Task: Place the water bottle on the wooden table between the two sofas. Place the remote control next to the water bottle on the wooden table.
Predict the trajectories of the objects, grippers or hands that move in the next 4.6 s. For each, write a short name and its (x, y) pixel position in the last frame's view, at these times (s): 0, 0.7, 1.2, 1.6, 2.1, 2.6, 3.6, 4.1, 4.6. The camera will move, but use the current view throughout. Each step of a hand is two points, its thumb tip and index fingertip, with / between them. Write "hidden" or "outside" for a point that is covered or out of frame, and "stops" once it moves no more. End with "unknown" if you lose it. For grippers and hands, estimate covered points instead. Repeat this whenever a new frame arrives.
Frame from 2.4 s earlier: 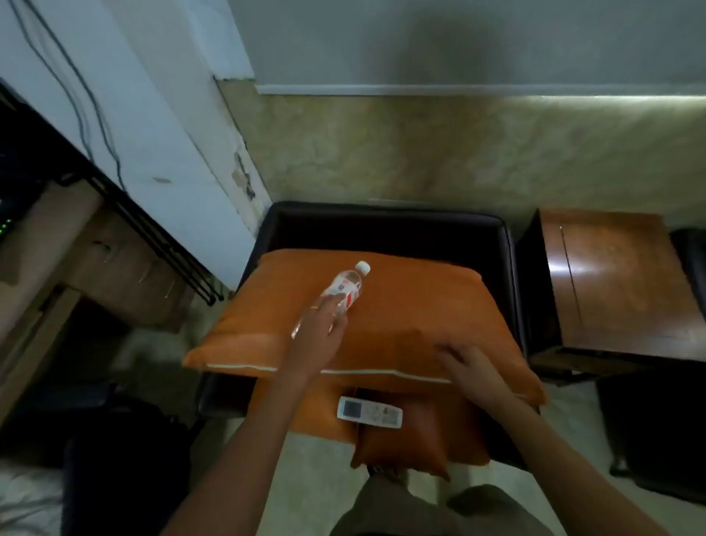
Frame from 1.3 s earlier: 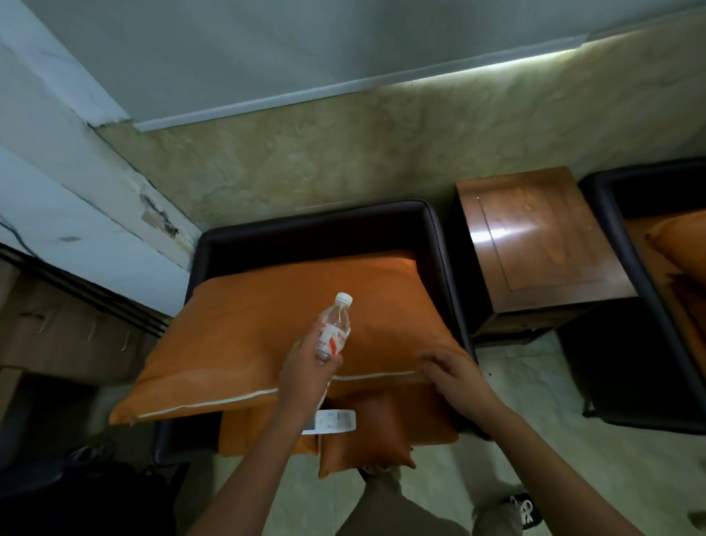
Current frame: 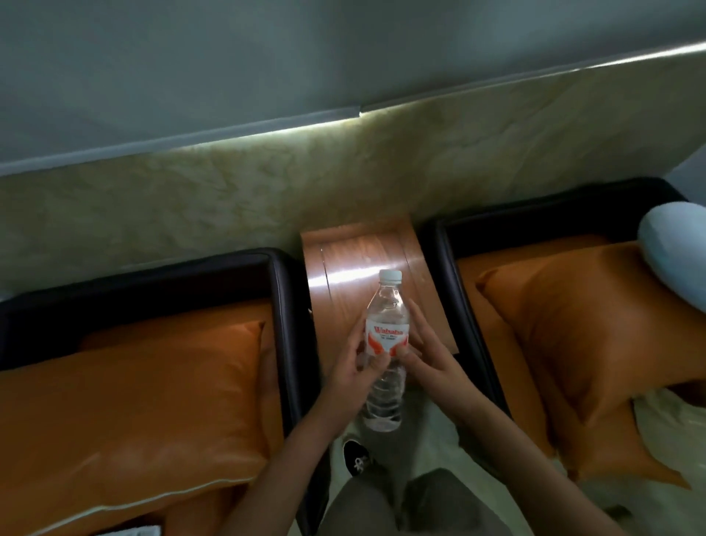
clear plastic water bottle: (386, 348) (335, 236) (330, 224) (329, 232) (316, 213) stops
left hand: (387, 351)/(371, 310) (333, 246)/(318, 226) (329, 234)/(317, 219) (333, 255)/(321, 247) (323, 247)/(309, 230) (318, 259)/(305, 243) (313, 519)/(310, 505) outside outside
right hand: (398, 353)/(407, 300) (343, 244)/(346, 213) (336, 236)/(342, 215) (343, 268)/(342, 241) (336, 254)/(330, 225) (344, 261)/(342, 239) (348, 441)/(338, 437) outside outside

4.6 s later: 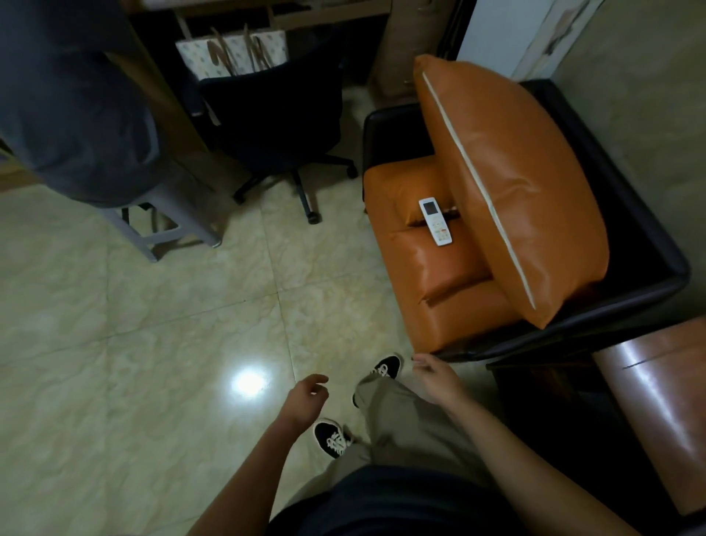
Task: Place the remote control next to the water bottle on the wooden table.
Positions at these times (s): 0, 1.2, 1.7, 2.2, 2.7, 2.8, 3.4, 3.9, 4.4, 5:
white remote control: (436, 221) (436, 221) (431, 215) (427, 220) (417, 272) (414, 287) (443, 462) (525, 534) (699, 521) outside
left hand: (323, 390)/(327, 382) (374, 198)/(383, 197) (290, 195)/(298, 195) (359, 186)/(371, 189) (385, 203)/(394, 212) (393, 213)/(401, 222) (426, 314)/(431, 317) (516, 408)/(515, 408) (671, 412)/(665, 411) outside
right hand: (416, 369)/(411, 360) (419, 203)/(436, 216) (419, 220)/(439, 207) (410, 217)/(437, 214) (401, 264)/(427, 273) (400, 278)/(424, 290) (426, 450)/(456, 466) (507, 521)/outside (688, 520)/outside outside

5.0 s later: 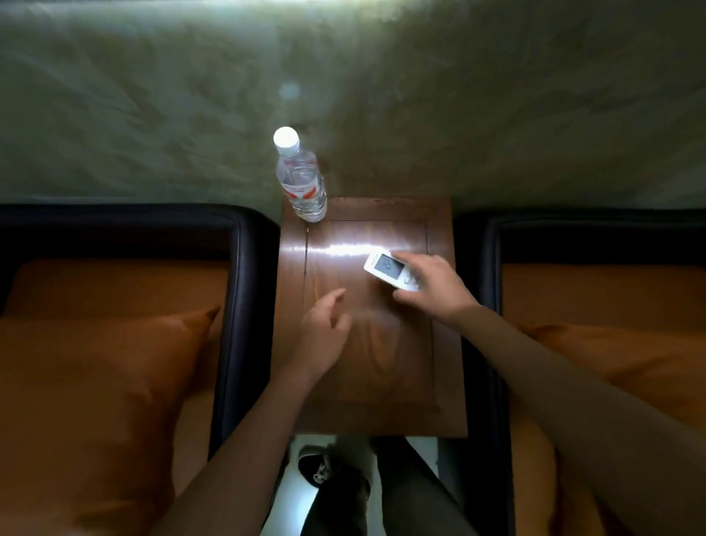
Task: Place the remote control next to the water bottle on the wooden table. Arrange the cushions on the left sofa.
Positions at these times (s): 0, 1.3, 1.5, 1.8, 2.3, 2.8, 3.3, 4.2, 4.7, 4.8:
white remote control: (397, 272) (383, 223) (378, 211) (373, 204) stops
left hand: (346, 315)/(342, 287) (362, 255)/(342, 230) (356, 245)/(338, 221) (352, 235)/(335, 213) (348, 269)/(336, 239) (322, 400)/(292, 376) outside outside outside outside
right hand: (398, 297)/(396, 254) (401, 266)/(421, 230) (398, 254)/(416, 217) (396, 248)/(410, 208) (407, 269)/(423, 236) (384, 397)/(393, 354) (302, 485)/(304, 457) outside outside outside

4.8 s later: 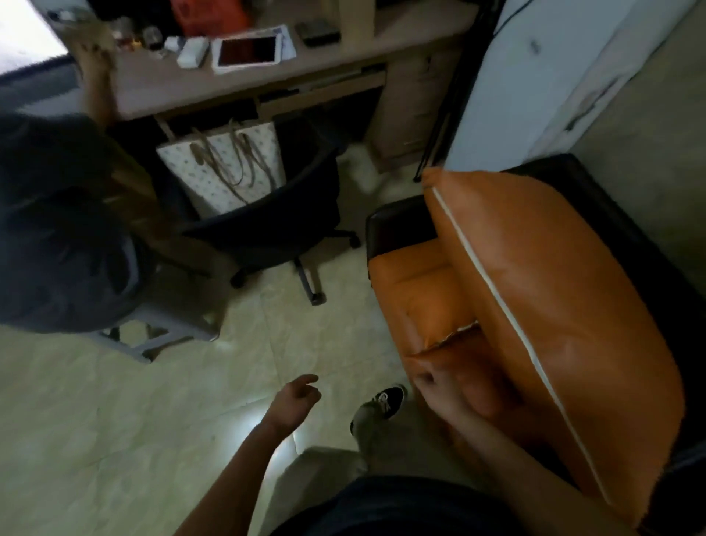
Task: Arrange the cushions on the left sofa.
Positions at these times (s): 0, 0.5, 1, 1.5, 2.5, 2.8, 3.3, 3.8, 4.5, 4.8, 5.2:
large orange cushion: (557, 320) (557, 320) (545, 303) (565, 306) (578, 300) (576, 293) (589, 297) (589, 294) (603, 290) stops
small light orange cushion: (439, 306) (439, 306) (439, 306) (439, 306) (439, 306) (439, 306) (439, 306) (439, 306) (439, 306) (468, 291) (468, 286)
left hand: (316, 394)/(319, 383) (446, 267)/(454, 249) (493, 236)/(515, 213) (534, 223)/(556, 200) (613, 207)/(620, 205) (627, 197)/(631, 200) (615, 231)/(628, 211) (616, 229)/(628, 211) (506, 256)/(502, 241) (487, 251)/(476, 247) (475, 255)/(463, 248)
right hand: (416, 376)/(412, 370) (499, 296)/(513, 277) (529, 284)/(561, 273) (561, 279)/(600, 274) (655, 245)/(666, 250) (666, 247)/(668, 249) (648, 277)/(680, 281) (649, 276)/(679, 280) (540, 290)/(568, 288) (504, 284)/(526, 286) (491, 273)/(521, 281)

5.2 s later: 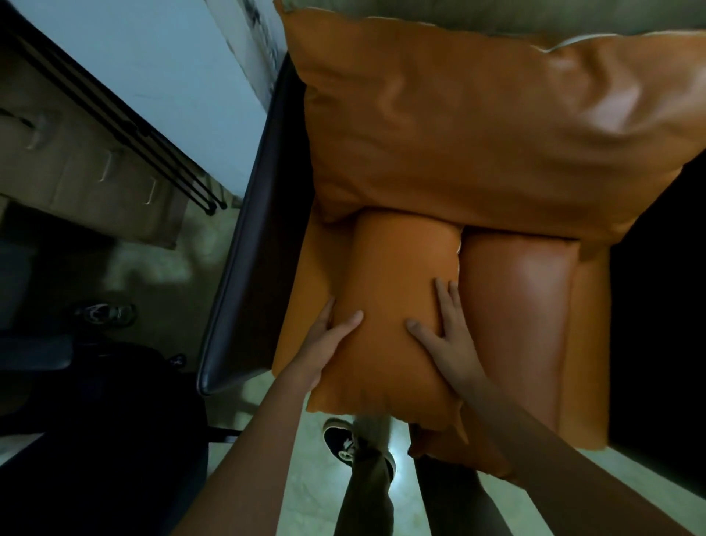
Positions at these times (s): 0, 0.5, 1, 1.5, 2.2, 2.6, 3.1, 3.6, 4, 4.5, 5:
small light orange cushion: (392, 320) (371, 336) (366, 335) (321, 308) (314, 300) (313, 281) (317, 269) (312, 274) (322, 273) stops
small reddish-orange cushion: (513, 343) (513, 343) (513, 343) (513, 343) (513, 343) (513, 343) (513, 343) (513, 343) (513, 343) (512, 355) (577, 371)
left hand: (362, 311)/(337, 295) (325, 349)/(306, 315) (335, 313)/(320, 293) (301, 335)/(263, 281) (299, 352)/(261, 301) (308, 348)/(266, 297) (323, 315)/(278, 270) (346, 320)/(311, 272) (478, 356)/(453, 302) (536, 339)/(489, 274) (601, 364)/(558, 289)
right hand: (406, 318)/(439, 274) (399, 340)/(425, 308) (374, 318)/(419, 287) (353, 287)/(379, 267) (311, 333)/(352, 285) (315, 298)/(355, 255) (316, 271)/(351, 223) (365, 294)/(393, 247) (501, 347)/(538, 304) (557, 350)/(581, 335) (630, 374)/(675, 366)

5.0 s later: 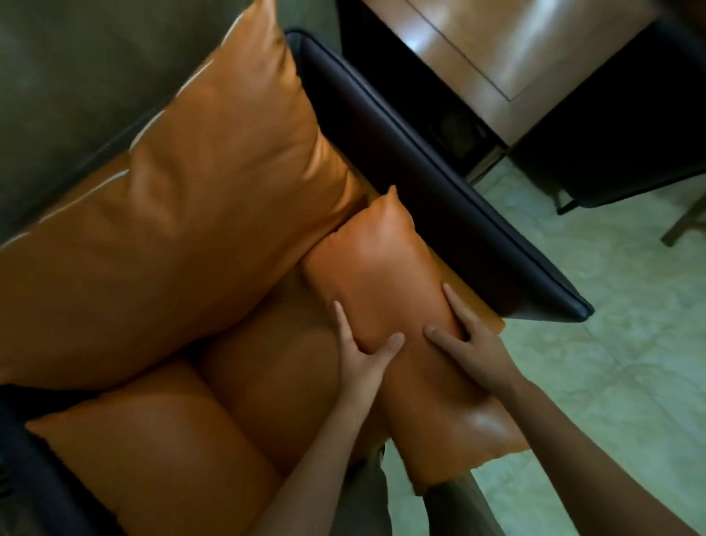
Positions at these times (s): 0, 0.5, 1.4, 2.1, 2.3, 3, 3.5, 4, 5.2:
large orange cushion: (176, 227) (176, 227) (176, 227) (176, 227) (176, 227) (176, 227) (196, 227) stops
small reddish-orange cushion: (410, 337) (431, 278) (443, 281) (445, 280) (442, 280) (413, 254) stops
left hand: (405, 336)/(338, 301) (416, 303)/(361, 272) (440, 282)/(376, 250) (447, 296)/(387, 280) (444, 297)/(384, 278) (222, 310)/(186, 284) (72, 256)/(58, 226) (79, 243)/(63, 222) (35, 301)/(0, 303)
right hand: (425, 326)/(448, 280) (439, 297)/(456, 245) (460, 317)/(477, 269) (458, 320)/(470, 272) (459, 319)/(470, 272) (246, 283)/(217, 234) (97, 226)/(78, 192) (123, 207)/(112, 180) (248, 87)/(251, 49)

